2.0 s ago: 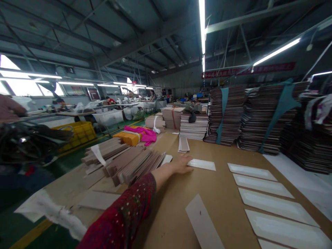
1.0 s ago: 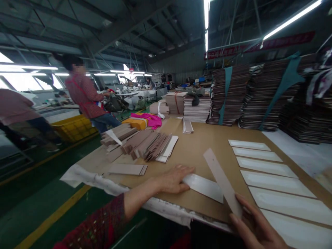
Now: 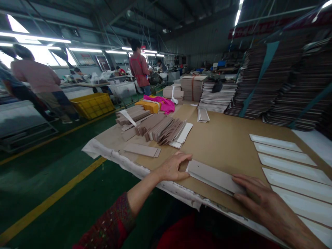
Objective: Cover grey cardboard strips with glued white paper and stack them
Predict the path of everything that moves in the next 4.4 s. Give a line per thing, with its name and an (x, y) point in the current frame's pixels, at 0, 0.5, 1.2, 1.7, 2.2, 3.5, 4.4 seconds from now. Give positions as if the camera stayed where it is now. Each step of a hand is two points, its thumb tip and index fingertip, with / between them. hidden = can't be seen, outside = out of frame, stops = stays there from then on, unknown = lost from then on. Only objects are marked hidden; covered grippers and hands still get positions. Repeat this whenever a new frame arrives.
left hand: (189, 176)/(194, 157) (192, 178)/(194, 160) (191, 174)/(195, 162) (191, 173)/(195, 164) (191, 172)/(194, 164) (189, 172)/(195, 165) (193, 181)/(196, 170)
right hand: (236, 192)/(231, 180) (233, 190)/(228, 179) (232, 191)/(227, 180) (233, 190)/(227, 180) (234, 191)/(227, 180) (236, 195)/(232, 179) (226, 208)/(227, 181)

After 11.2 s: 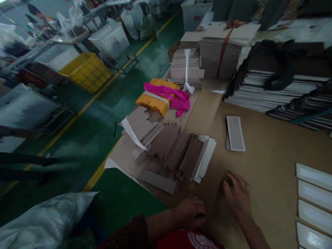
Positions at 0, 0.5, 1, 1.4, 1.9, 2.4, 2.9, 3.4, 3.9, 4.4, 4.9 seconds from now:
grey cardboard strip: (158, 181) (158, 181) (161, 185) (165, 190) (245, 234) outside outside outside outside outside (284, 221)
glued white paper strip: hidden hidden outside outside outside outside outside outside outside (244, 224) (228, 189)
left hand: (206, 223)/(205, 220) (160, 190)/(167, 179) (161, 192)/(169, 182) (168, 201)/(171, 186) (242, 246)/(239, 228) outside/(313, 236) outside outside outside (227, 226)/(230, 210) (223, 196)/(224, 181)
right hand: (225, 182)/(226, 175) (213, 198)/(209, 195) (214, 197)/(209, 194) (214, 198)/(210, 195) (249, 246)/(239, 228) outside outside outside outside outside (307, 248)/(303, 229)

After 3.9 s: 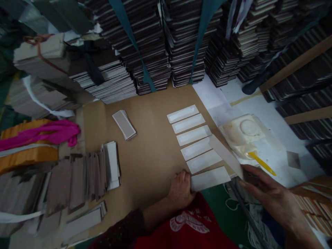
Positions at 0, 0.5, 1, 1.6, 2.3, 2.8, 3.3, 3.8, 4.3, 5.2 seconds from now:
grey cardboard strip: (227, 157) (190, 164) (160, 165) (150, 167) stops
glued white paper strip: (210, 179) (170, 180) (153, 167) (162, 169) (163, 164) stops
left hand: (194, 193)/(190, 180) (152, 197)/(151, 184) (142, 180)/(139, 167) (142, 180)/(139, 167) stops
right hand: (242, 182)/(244, 167) (206, 181)/(207, 166) (179, 167)/(176, 157) (170, 163)/(164, 157) stops

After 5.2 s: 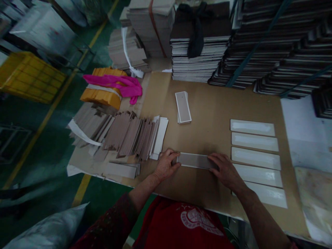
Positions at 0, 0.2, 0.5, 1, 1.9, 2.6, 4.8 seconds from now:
grey cardboard strip: (196, 160) (196, 161) (196, 161) (197, 161) (197, 166) (190, 108) hidden
glued white paper strip: (196, 162) (196, 162) (196, 162) (197, 162) (197, 166) (190, 108) hidden
left hand: (180, 164)/(180, 154) (180, 164)/(180, 154) (179, 164)/(180, 155) (179, 164)/(180, 154) (179, 158)/(179, 156) (166, 155)/(167, 151) (132, 183)/(134, 177)
right hand: (213, 167)/(208, 158) (212, 167)/(208, 157) (211, 168)/(209, 160) (217, 165)/(214, 158) (208, 170)/(206, 171) (190, 114)/(194, 117) unknown

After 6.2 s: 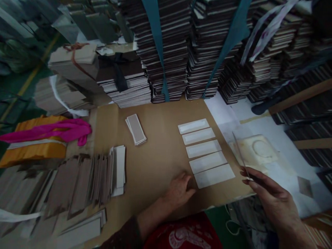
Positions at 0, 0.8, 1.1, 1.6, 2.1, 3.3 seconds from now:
grey cardboard strip: (241, 155) (241, 161) (236, 162) (225, 168) (182, 183) (160, 179)
glued white paper strip: (214, 176) (217, 176) (218, 176) (214, 182) (161, 182) (154, 187)
left hand: (194, 192)/(192, 180) (198, 189)/(196, 179) (201, 192)/(197, 179) (199, 194)/(195, 181) (153, 192)/(152, 180) (149, 189)/(147, 176)
right hand: (249, 182)/(247, 170) (248, 186)/(245, 174) (245, 185)/(244, 174) (238, 189)/(235, 177) (200, 190)/(196, 179) (177, 180)/(173, 173)

